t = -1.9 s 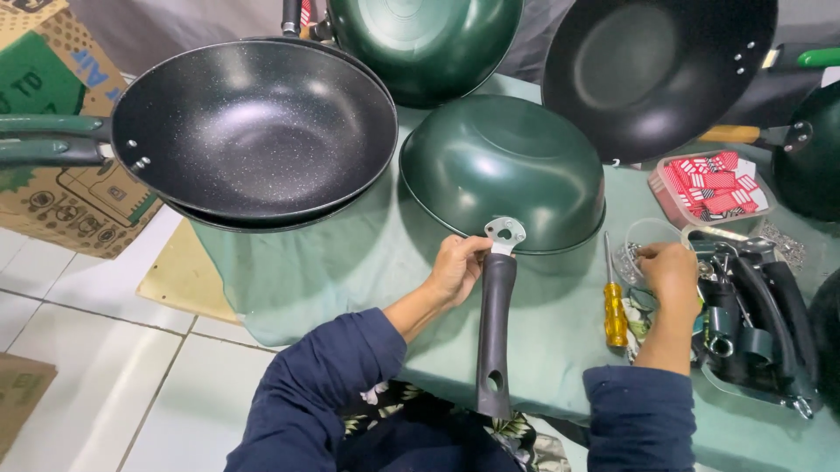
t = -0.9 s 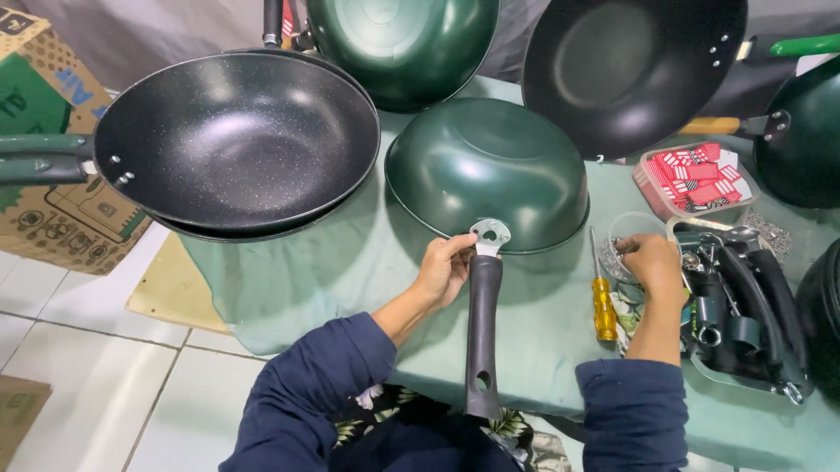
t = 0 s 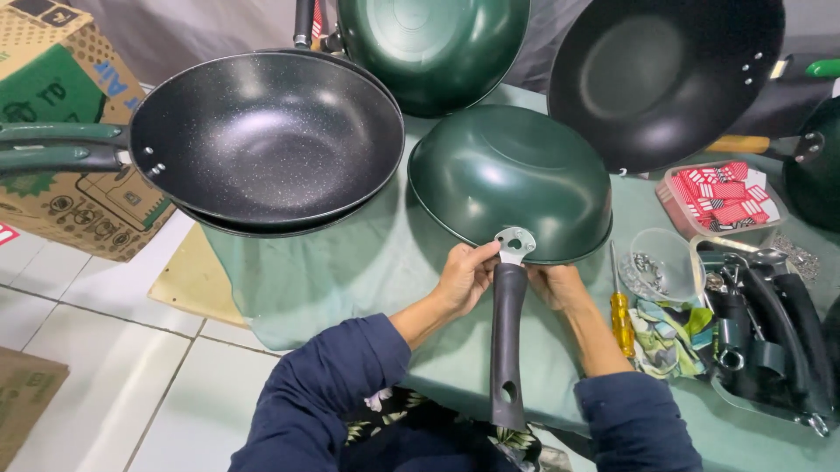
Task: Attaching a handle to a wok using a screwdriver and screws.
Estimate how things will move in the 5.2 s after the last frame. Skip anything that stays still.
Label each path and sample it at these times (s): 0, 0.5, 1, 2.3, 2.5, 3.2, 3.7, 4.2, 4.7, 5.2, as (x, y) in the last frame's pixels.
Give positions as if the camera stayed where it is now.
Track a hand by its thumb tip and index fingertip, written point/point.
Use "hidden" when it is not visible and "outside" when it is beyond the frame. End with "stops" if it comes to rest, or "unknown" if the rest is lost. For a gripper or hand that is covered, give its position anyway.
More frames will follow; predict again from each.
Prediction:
left hand: (504, 238)/(496, 253) (505, 242)/(502, 238) (503, 244)/(498, 241) (488, 244)/(483, 232) (491, 246)/(490, 234) (493, 234)/(482, 236) (484, 237)/(476, 240) stops
right hand: (522, 256)/(525, 248) (517, 241)/(521, 223) (520, 278)/(518, 266) (674, 244)/(659, 236) (651, 255)/(650, 246) (641, 267)/(639, 265) (660, 262)/(653, 254) (511, 242)/(503, 235) (499, 236)/(498, 235) (498, 240)/(500, 238)

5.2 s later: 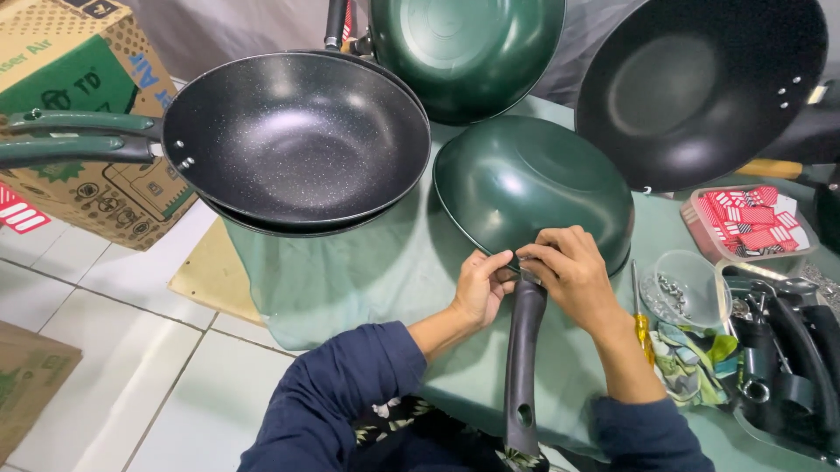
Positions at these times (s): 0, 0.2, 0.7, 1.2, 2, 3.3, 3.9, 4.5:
green wok with black interior and green-and-black handle: (533, 193) (533, 193) (532, 194) (531, 195) (532, 194) (532, 195) (529, 202) (536, 223)
left hand: (505, 254)/(502, 253) (506, 253)/(503, 254) (506, 253)/(502, 253) (514, 256)/(507, 251) (516, 258)/(509, 252) (507, 260)/(496, 260) (503, 260)/(495, 261) (502, 267)/(492, 273)
right hand: (523, 254)/(525, 253) (526, 252)/(524, 252) (523, 254)/(527, 257) (522, 257)/(523, 253) (518, 257)/(530, 257) (565, 244)/(529, 255) (602, 242)/(567, 243) (601, 285)/(581, 254)

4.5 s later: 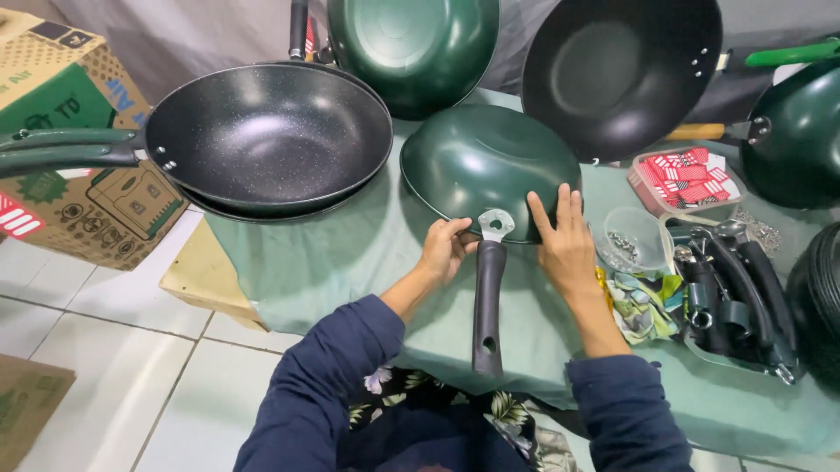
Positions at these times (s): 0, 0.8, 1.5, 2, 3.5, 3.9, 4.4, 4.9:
green wok with black interior and green-and-black handle: (491, 173) (553, 206) (559, 184) (529, 215) (538, 198) stops
yellow-handled screwdriver: (601, 279) (601, 279) (601, 279) (601, 279) (602, 298) (612, 359) (619, 297) (524, 168)
left hand: (467, 219)/(458, 225) (460, 216)/(492, 193) (430, 184)/(439, 187) (436, 227)/(435, 205) (478, 274)/(480, 266) (598, 349)/(597, 333) (595, 307)/(609, 274) (425, 195)/(412, 181)
right hand: (551, 223)/(529, 193) (609, 227)/(580, 198) (634, 212)/(659, 198) (620, 207)/(629, 190) (598, 296)/(612, 277) (618, 377)/(632, 355) (621, 338)/(633, 282) (530, 190)/(526, 157)

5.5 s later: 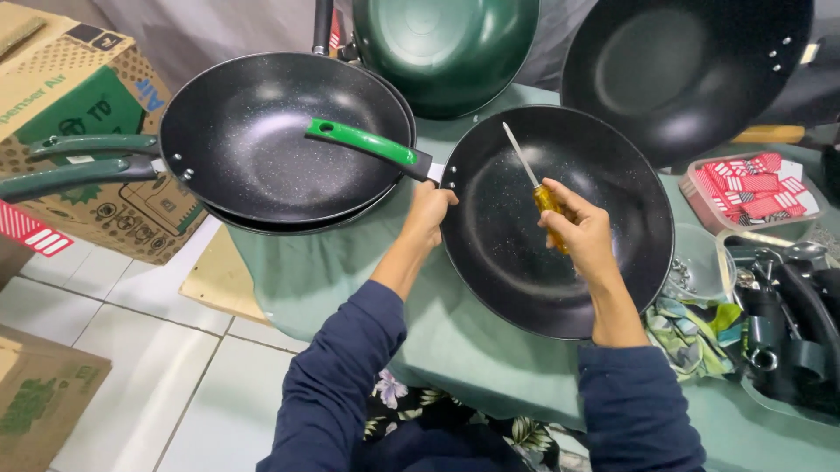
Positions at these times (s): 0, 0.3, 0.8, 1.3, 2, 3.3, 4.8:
green wok with black interior and green-and-black handle: (556, 222) (574, 205) (558, 181) (562, 170) (563, 168) (554, 168) (556, 173)
yellow-handled screwdriver: (539, 191) (541, 193) (540, 184) (528, 194) (516, 193) (517, 186) (517, 186)
left hand: (457, 200)/(444, 180) (461, 192)/(455, 139) (441, 201)/(435, 139) (448, 200)/(452, 178) (443, 202)/(444, 169) (435, 202)/(436, 150) (435, 205)/(435, 150)
right hand: (543, 217)/(546, 183) (533, 221)/(551, 184) (543, 229)/(560, 189) (571, 215)/(588, 196) (565, 214)/(581, 202) (587, 204)/(600, 179) (594, 206)/(594, 189)

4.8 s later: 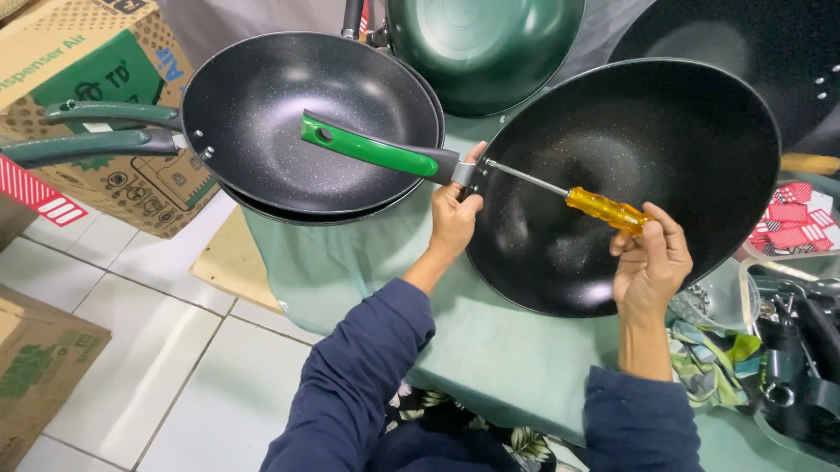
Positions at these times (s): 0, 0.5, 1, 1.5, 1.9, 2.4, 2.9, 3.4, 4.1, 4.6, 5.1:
left hand: (474, 206)/(482, 148) (473, 207)/(483, 150) (474, 201)/(485, 185) (475, 203)/(484, 149) stops

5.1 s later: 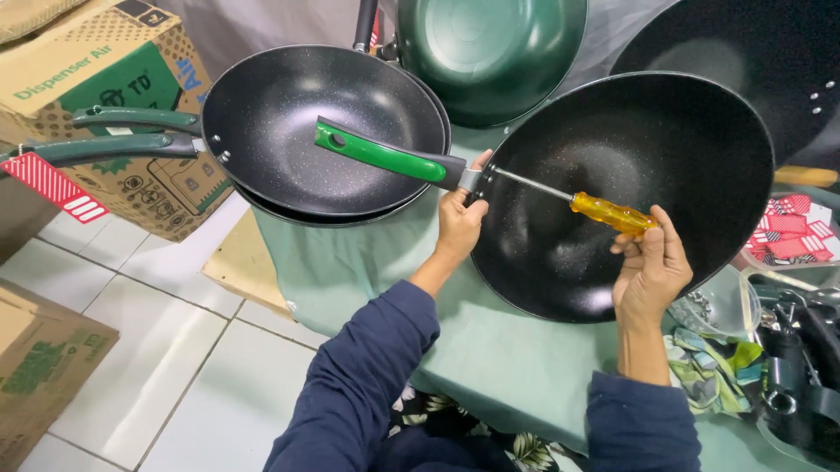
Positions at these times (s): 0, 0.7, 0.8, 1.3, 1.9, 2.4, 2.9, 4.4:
left hand: (479, 210)/(489, 157) (478, 210)/(486, 155) (478, 210)/(486, 155) (479, 209)/(486, 155) (482, 207)/(492, 181) (481, 206)/(491, 195) (489, 202)/(499, 197) (489, 209)/(494, 164)

